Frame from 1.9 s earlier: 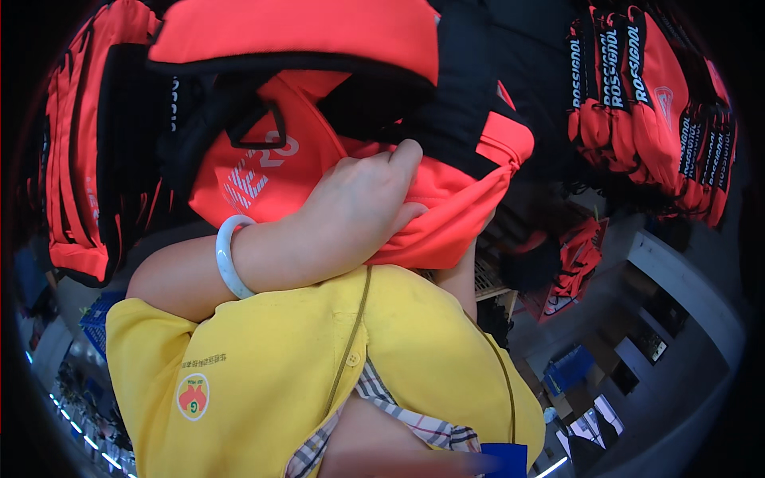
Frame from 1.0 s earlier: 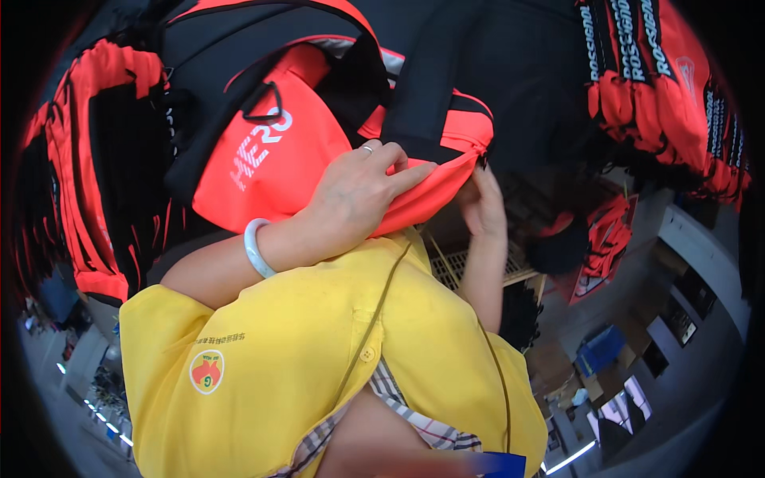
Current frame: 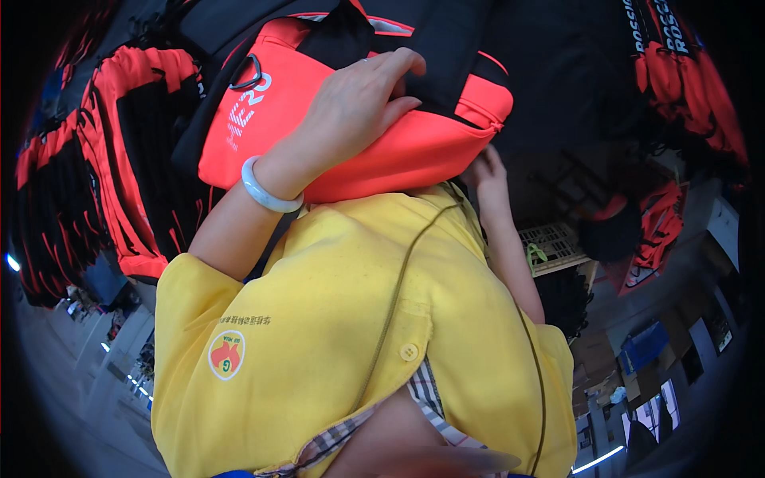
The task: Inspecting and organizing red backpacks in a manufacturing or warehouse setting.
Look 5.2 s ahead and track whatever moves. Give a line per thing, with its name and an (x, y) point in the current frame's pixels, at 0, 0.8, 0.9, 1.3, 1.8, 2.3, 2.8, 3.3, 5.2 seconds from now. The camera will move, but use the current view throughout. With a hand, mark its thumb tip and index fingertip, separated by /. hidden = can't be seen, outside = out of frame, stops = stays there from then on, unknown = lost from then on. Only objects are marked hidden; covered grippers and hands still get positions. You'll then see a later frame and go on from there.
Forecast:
red backpack with black straps: (353, 102) (364, 122) (363, 122) (356, 131) (350, 138) (346, 138) (328, 134) (322, 142) (312, 10)
small black thread snips: hidden (585, 189) (552, 179) (482, 185) (501, 178) (446, 225) (451, 222) (450, 176) hidden
left hand: (412, 97)/(415, 73) (430, 156)/(431, 141) (431, 159)/(431, 148) (431, 168)/(428, 162) (423, 174)/(423, 169) (181, 242)/(194, 261) (296, 198)/(287, 174) (293, 170)/(302, 151) (275, 98)/(264, 90)
right hand: (469, 152)/(466, 143) (571, 184)/(577, 176) (542, 183)/(555, 178) (473, 193)/(501, 188) (484, 188)/(507, 183) (453, 223)/(432, 218) (439, 243)/(423, 215) (437, 196)/(425, 144) (422, 62)/(436, 38)

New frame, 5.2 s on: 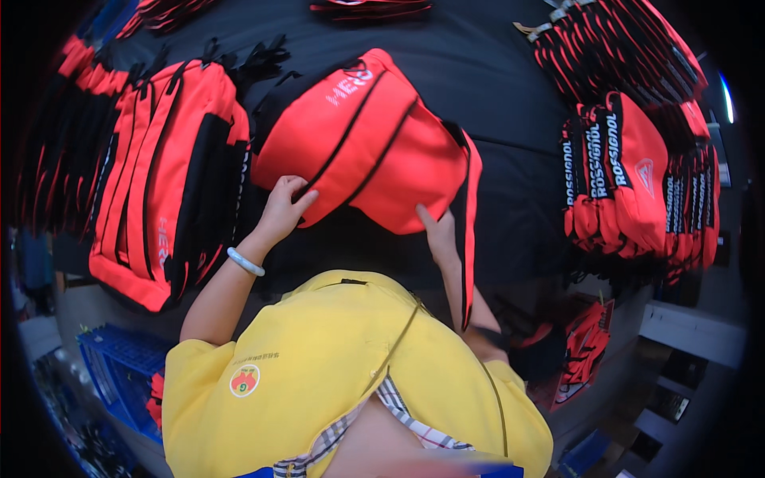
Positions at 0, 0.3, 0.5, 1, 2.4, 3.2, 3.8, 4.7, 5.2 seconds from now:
red backpack with black straps: (365, 143) (413, 163) (396, 177) (396, 185) (382, 208) (394, 198) (401, 202) (383, 187) (371, 205)
left hand: (314, 195)/(305, 184) (317, 136)/(323, 119) (320, 233)/(314, 215) (291, 250)/(285, 227) (292, 223)/(299, 247) (301, 239)/(305, 260) (308, 238)/(329, 254) (310, 238)/(310, 231) (273, 295)/(269, 292)
right hand: (418, 207)/(428, 192) (489, 137)/(498, 128) (447, 196)/(468, 178) (460, 239)/(493, 210) (494, 266)/(467, 291) (471, 262)/(468, 288) (469, 272)/(467, 296) (440, 249)/(439, 241) (424, 327)/(429, 323)

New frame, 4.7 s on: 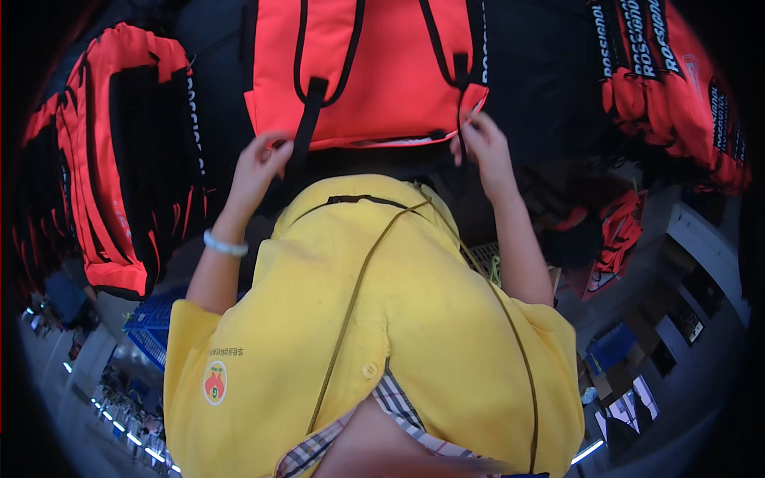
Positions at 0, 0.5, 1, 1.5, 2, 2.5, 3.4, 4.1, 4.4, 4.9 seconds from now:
red backpack with black straps: (368, 60) (364, 82) (366, 93) (347, 139) (321, 164) (321, 187) (332, 152) (334, 156) (334, 156) (326, 162)
small black thread snips: hidden hidden hidden hidden hidden hidden hidden (414, 274) (389, 276) (385, 281)
left hand: (290, 148)/(290, 137) (274, 219)/(270, 217) (242, 241)/(246, 249) (272, 227)/(323, 215) (268, 247)/(341, 239) (343, 245)/(368, 241) (351, 240)/(371, 205) (348, 271)/(362, 240) (344, 270)/(356, 238) (348, 270)/(353, 250)
right hand: (461, 127)/(458, 115) (453, 215)/(459, 208) (492, 220)/(485, 216) (449, 233)/(403, 228) (409, 254)/(374, 252) (377, 279)/(355, 292) (380, 237)/(378, 225) (397, 268)/(407, 255) (370, 273)/(386, 262) (362, 265)/(364, 267)

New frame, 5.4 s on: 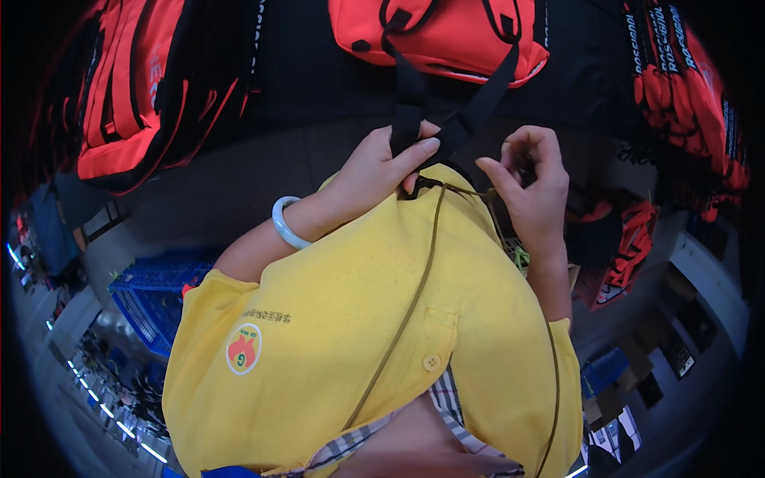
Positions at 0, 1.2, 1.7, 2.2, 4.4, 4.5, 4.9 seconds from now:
small black thread snips: (524, 167) (479, 145) (471, 146) (469, 142) (498, 165) (501, 167) (505, 174)
left hand: (435, 145)/(441, 145) (440, 150)/(448, 154) (443, 154)/(446, 161) (441, 149)/(446, 161) (447, 165)/(454, 170) (448, 167)/(455, 171) (436, 149)/(443, 150)
right hand: (492, 159)/(505, 146) (487, 155)/(488, 130) (491, 149)/(487, 137) (485, 148)/(482, 127) (488, 171)/(497, 150) (488, 171)/(495, 150) (487, 171)/(502, 156)

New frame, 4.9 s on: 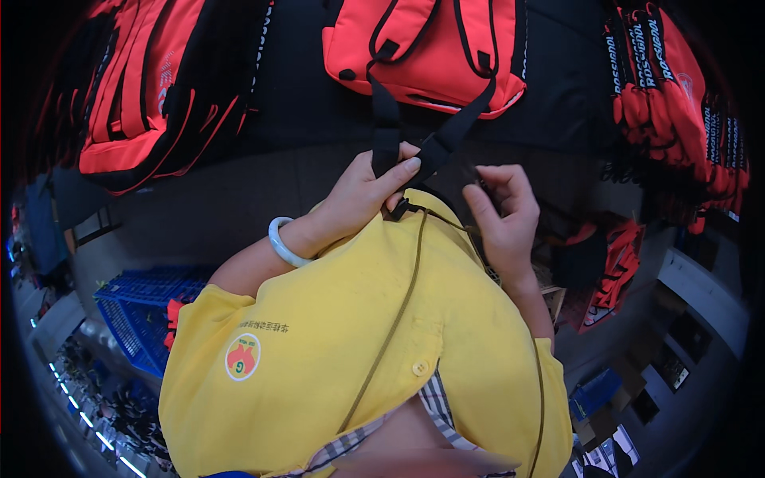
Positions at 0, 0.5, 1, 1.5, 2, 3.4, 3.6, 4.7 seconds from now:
red backpack with black straps: (427, 48) (425, 61) (410, 80) (402, 79) (397, 79) (385, 85) (384, 85) (391, 76)
small black thread snips: (483, 188) (451, 211) (432, 225) (417, 221) (399, 216) (394, 229) (408, 236) (480, 194)
left hand: (419, 165)/(426, 168) (415, 188)/(422, 188) (395, 205)/(404, 203) (392, 210)/(398, 211) (388, 225)/(395, 226) (382, 240)/(384, 240) (383, 236)/(388, 235) (389, 226)/(394, 224)
right hand: (466, 186)/(480, 171) (436, 206)/(454, 197) (418, 226)/(434, 215) (454, 235)/(438, 210) (387, 223)/(396, 204) (384, 235)/(397, 222) (391, 239)/(406, 227) (477, 203)/(472, 199)

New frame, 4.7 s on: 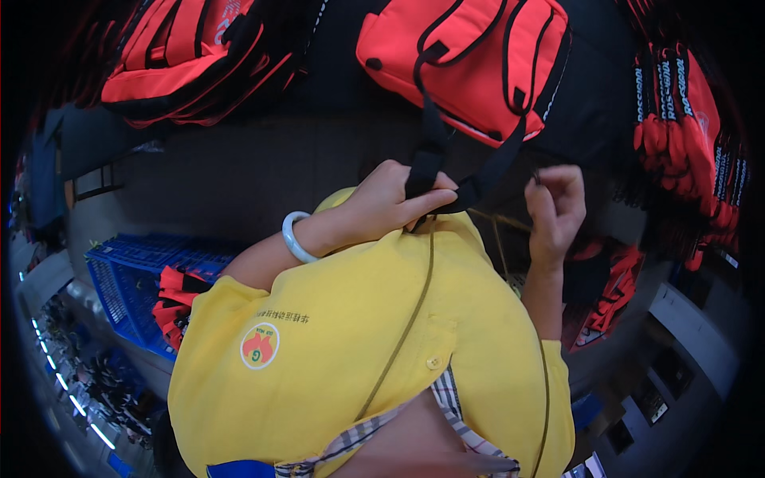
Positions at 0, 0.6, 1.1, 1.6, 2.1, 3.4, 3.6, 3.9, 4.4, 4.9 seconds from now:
red backpack with black straps: (466, 62) (471, 67) (463, 82) (475, 87) (473, 93) (468, 74) (471, 70) (467, 84) (471, 84) (464, 90)
left hand: (450, 200)/(452, 200) (360, 171)/(351, 164) (385, 111)/(379, 82) (437, 63)/(447, 76) (452, 89)/(474, 106) (351, 182)/(346, 187) (345, 202)/(342, 208) (332, 177)/(330, 156) (392, 89)/(393, 105) (371, 101)/(377, 99)
right hand: (537, 189)/(529, 186) (486, 147)/(471, 153) (498, 140)/(526, 128) (564, 145)/(541, 138) (562, 164)/(532, 156) (493, 169)/(502, 171) (512, 188)/(516, 186) (515, 217)/(519, 212) (508, 143)/(504, 137) (531, 148)/(526, 141)

